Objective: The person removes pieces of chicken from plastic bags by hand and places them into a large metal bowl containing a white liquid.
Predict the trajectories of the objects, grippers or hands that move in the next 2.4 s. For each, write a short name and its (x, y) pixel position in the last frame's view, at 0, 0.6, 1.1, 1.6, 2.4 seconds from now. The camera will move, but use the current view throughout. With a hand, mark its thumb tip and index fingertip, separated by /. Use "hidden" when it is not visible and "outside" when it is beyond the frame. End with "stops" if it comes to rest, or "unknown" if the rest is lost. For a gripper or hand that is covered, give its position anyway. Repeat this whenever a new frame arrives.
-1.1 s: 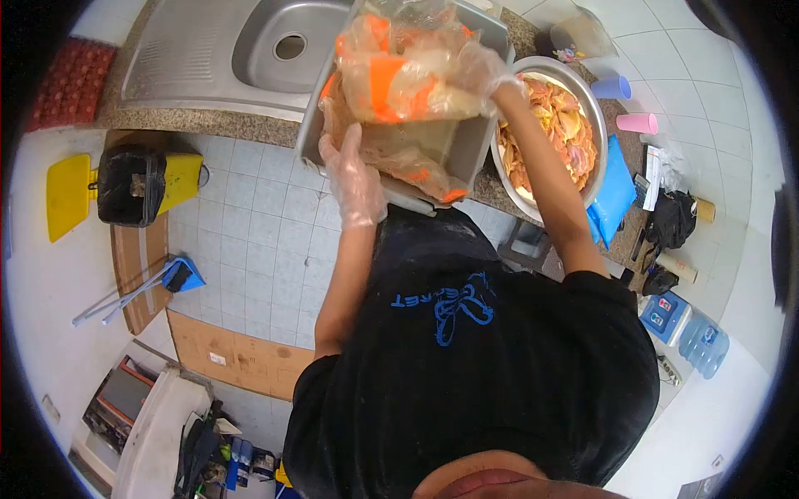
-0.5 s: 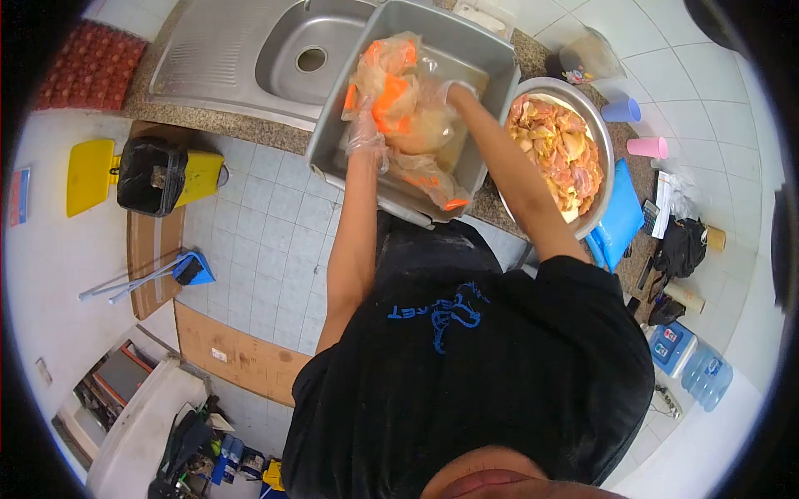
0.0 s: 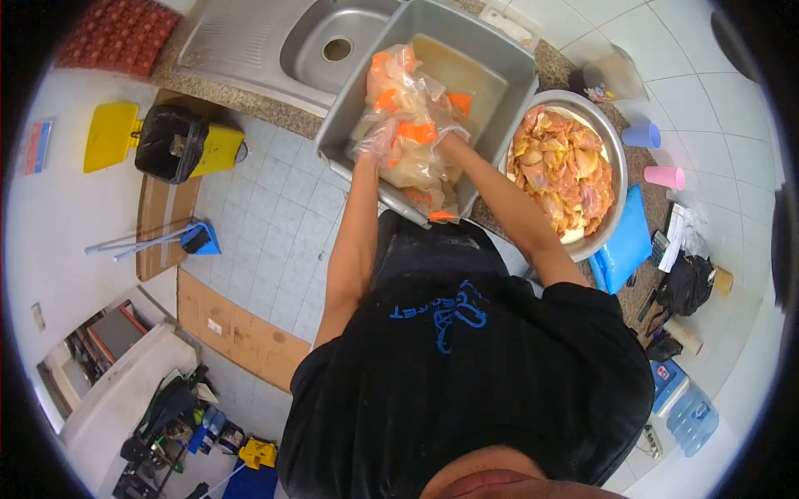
bunch of clear and orange plastic bags: (404, 112) (452, 62) (427, 82) (414, 90) (449, 76)
clear and orange plastic bag: (432, 198) (430, 186) (426, 171) (438, 175) hidden
left hand: (406, 130)/(404, 111) (424, 187)/(408, 156) (415, 127)/(398, 123) (423, 134)/(418, 122) (288, 194)/(287, 178)
right hand: (403, 110)/(408, 85) (456, 56)/(455, 43) (436, 98)/(436, 71) (428, 149)/(418, 104) (466, 85)/(470, 53)

